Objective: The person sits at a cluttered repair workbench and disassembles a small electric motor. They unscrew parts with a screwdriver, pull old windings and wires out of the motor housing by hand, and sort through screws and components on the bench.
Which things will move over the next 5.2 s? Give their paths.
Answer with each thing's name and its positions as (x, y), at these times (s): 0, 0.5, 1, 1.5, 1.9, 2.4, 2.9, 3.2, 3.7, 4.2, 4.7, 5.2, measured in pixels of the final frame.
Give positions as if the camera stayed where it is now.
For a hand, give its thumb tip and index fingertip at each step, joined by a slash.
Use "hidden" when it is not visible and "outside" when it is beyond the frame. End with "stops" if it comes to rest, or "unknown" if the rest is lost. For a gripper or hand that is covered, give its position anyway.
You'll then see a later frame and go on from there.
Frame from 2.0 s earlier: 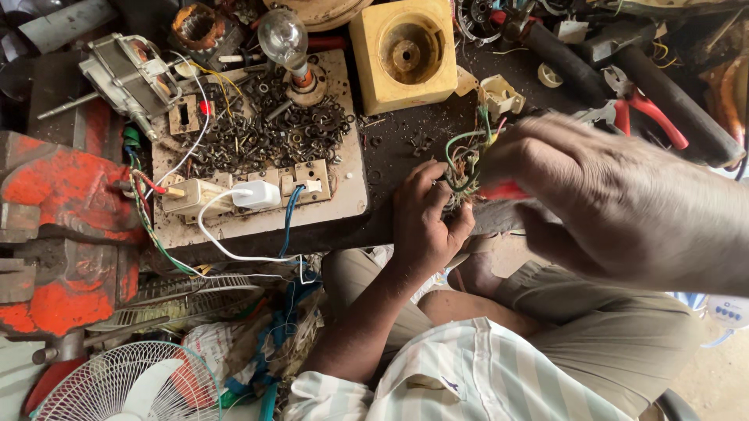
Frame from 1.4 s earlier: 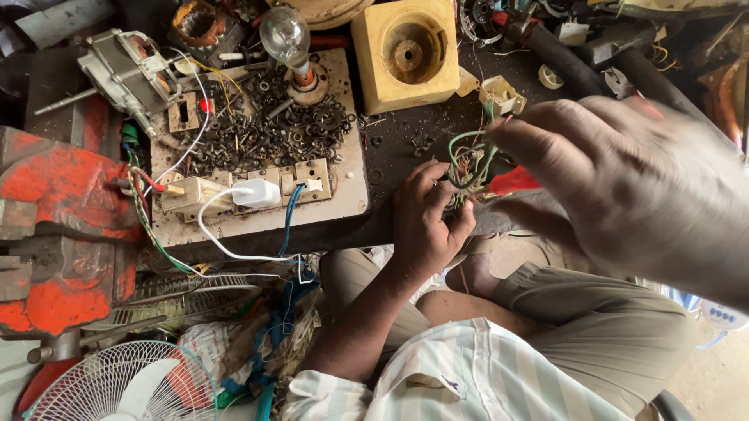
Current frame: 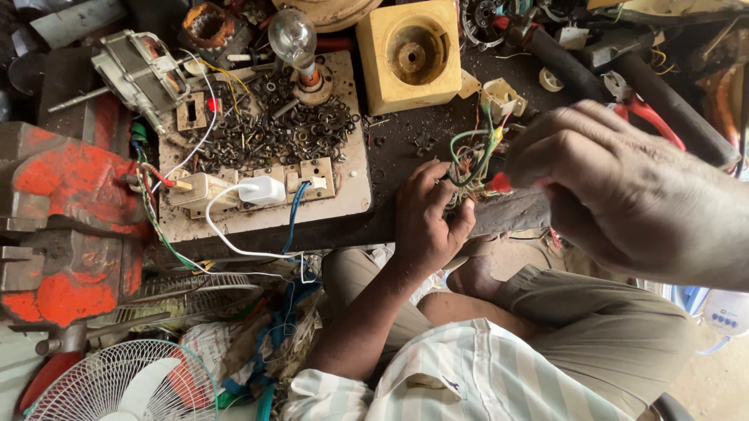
red-handled screwdriver: (501, 184) (515, 191) (670, 187) (683, 184) (662, 104) (625, 98) (613, 95) (609, 89) (615, 95) (618, 95) (617, 100) (612, 98)
motor stator with coloured wires: (483, 166) (494, 158) (489, 163) (492, 168) (495, 171) (501, 165) stops
small metal motor bracket: (456, 199) (456, 199) (457, 202) (456, 197) (460, 214) (460, 206) stops
left hand: (470, 202)/(459, 187) (469, 202)/(456, 187) (470, 197)/(456, 167) (470, 197)/(463, 171) (435, 192)/(438, 159) (417, 197)/(418, 175) (425, 212)/(423, 207) (409, 205)/(407, 196) (348, 158)/(345, 151) (337, 136)/(336, 120) (371, 190)/(366, 167) (436, 229)/(429, 194)
right hand: (537, 198)/(511, 173) (554, 212)/(547, 184) outside outside (659, 153)/(665, 156) (635, 141)/(632, 138) (627, 139)/(612, 136) (623, 143)/(612, 137) (626, 141)/(621, 129) (629, 136)/(629, 129) (632, 141)/(631, 133) (627, 153)/(623, 143)

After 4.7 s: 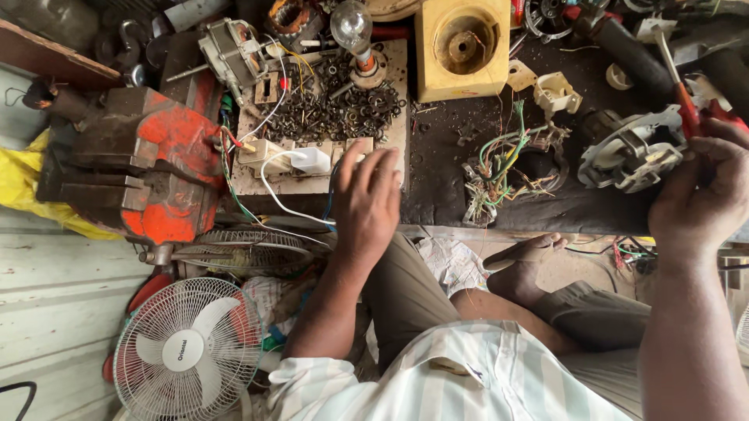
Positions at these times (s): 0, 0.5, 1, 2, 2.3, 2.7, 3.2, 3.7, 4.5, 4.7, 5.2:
red-handled screwdriver: (686, 105) (686, 104) (657, 102) (662, 100) (662, 98) (661, 97) (661, 99) (663, 102) (669, 102) (693, 123) hidden
small metal motor bracket: (479, 199) (479, 199) (482, 197) (438, 171) (432, 173) (433, 175) (435, 175) (446, 174) (449, 175) (453, 175) (460, 182)
left hand: (397, 174)/(394, 152) (452, 220)/(448, 184) (494, 228)/(475, 159) (400, 185)/(420, 143) (382, 182)/(424, 149) (379, 183)/(427, 151) (383, 185)/(426, 151) (404, 191)/(431, 151) (417, 187)/(438, 150) (420, 190)/(440, 151) (428, 199)/(445, 156)
right hand: (699, 155)/(696, 144) (697, 169)/(691, 156) (683, 170)/(685, 150) (681, 167)/(680, 151) (678, 163)/(680, 152) (669, 159)/(679, 144) (669, 158)/(678, 145) (687, 165)/(684, 148) (699, 162)/(702, 148) (706, 148)/(728, 139) (580, 123)/(576, 95)

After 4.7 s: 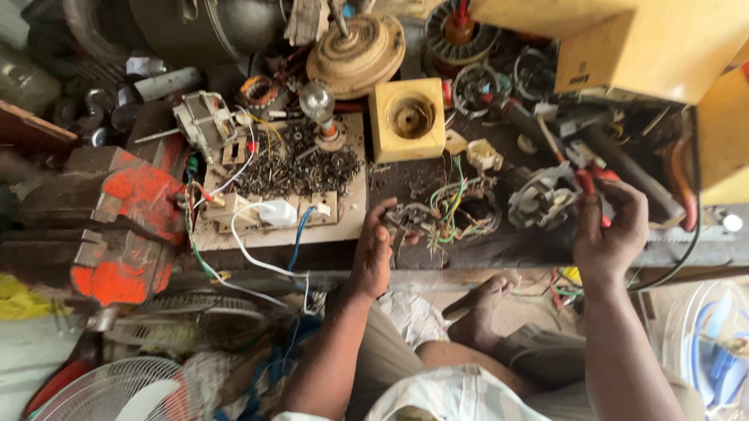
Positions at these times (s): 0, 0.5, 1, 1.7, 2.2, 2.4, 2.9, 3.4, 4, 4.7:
small metal motor bracket: (407, 219) (412, 224) (396, 231) (402, 226) (418, 220) (422, 220) (423, 219) (424, 222) (403, 217) (405, 222)
cream plastic switch housing: (483, 156) (482, 158) (537, 133) outside outside outside outside outside hidden hidden
left hand: (380, 232)/(395, 200) (388, 240)/(400, 205) (379, 242)/(393, 207) (382, 241)/(396, 206) (397, 237)/(402, 206) (400, 238)/(404, 205) (404, 238)/(405, 204) (445, 245)/(410, 202) (407, 230)/(397, 195) (409, 16)/(419, 18)
right hand: (590, 191)/(602, 183) (502, 176)/(496, 156) (539, 170)/(543, 155) outside (748, 247)/outside (669, 246)/(687, 238) (539, 232)/(579, 189) (549, 221)/(575, 181) (544, 214)/(573, 173) (545, 217)/(575, 178)

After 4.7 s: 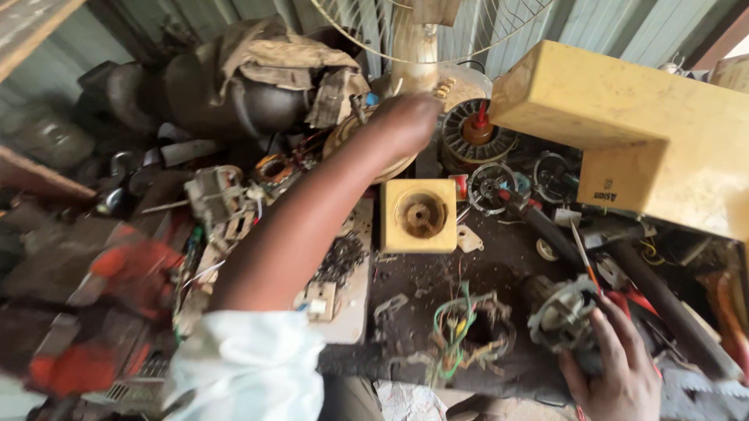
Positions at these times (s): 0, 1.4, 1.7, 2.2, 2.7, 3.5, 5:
grey metal motor housing with rotor: (564, 313) (578, 342) (582, 329) (571, 316) (579, 345) (576, 302) (575, 312)
left hand: (421, 117)/(432, 118) (461, 98)/(470, 75) (441, 100)/(450, 86) (411, 135)/(423, 125) outside/(406, 385) (397, 321)/(392, 301) (485, 390)/(461, 315)
right hand: (563, 347)/(598, 309) (609, 343)/(613, 318) (610, 339)/(623, 307) (570, 350)/(608, 311) (571, 362)/(606, 324) (570, 325)/(609, 288) (578, 345)/(608, 325)

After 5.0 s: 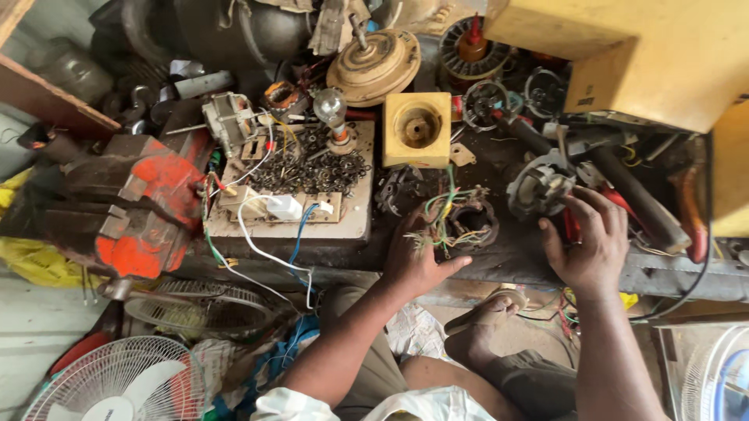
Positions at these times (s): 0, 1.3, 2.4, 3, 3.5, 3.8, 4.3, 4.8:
motor stator with coloured wires: (467, 222) (472, 242) (472, 223) (468, 229) (469, 236) stops
left hand: (466, 262)/(446, 200) (473, 276)/(459, 216) (484, 217)/(490, 185) (474, 201)/(474, 186) (459, 165)/(460, 155) (496, 210)/(509, 198) (483, 153)/(484, 150) (458, 169)/(448, 120)
right hand: (544, 219)/(569, 196) (505, 254)/(510, 247) (450, 279)/(464, 250) (487, 262)/(497, 244) (495, 281)/(502, 251) (509, 287)/(512, 275) (502, 332)/(504, 320) (501, 344)/(500, 307)

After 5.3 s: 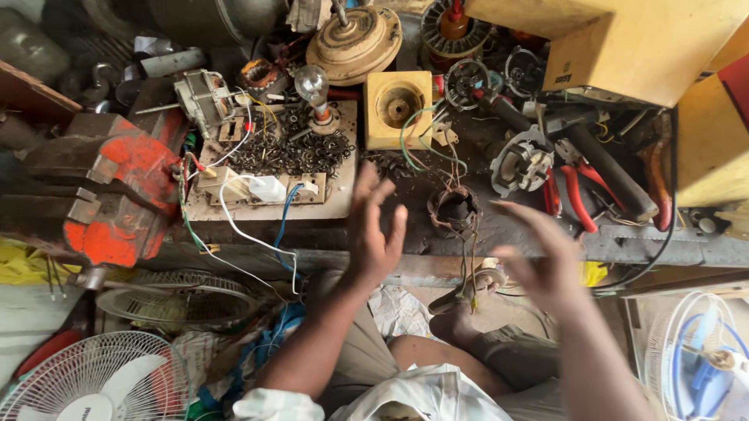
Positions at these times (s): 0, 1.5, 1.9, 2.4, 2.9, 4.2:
left hand: (402, 206)/(388, 182) (382, 219)/(392, 187) (414, 226)/(406, 225) (417, 229)/(406, 224) (432, 245)/(417, 199) (421, 249)/(430, 201)
right hand: (493, 252)/(509, 205) (451, 352)/(449, 315) (627, 361)/(646, 311) (574, 359)/(588, 322) (556, 329)/(558, 307) (475, 249)/(477, 231)

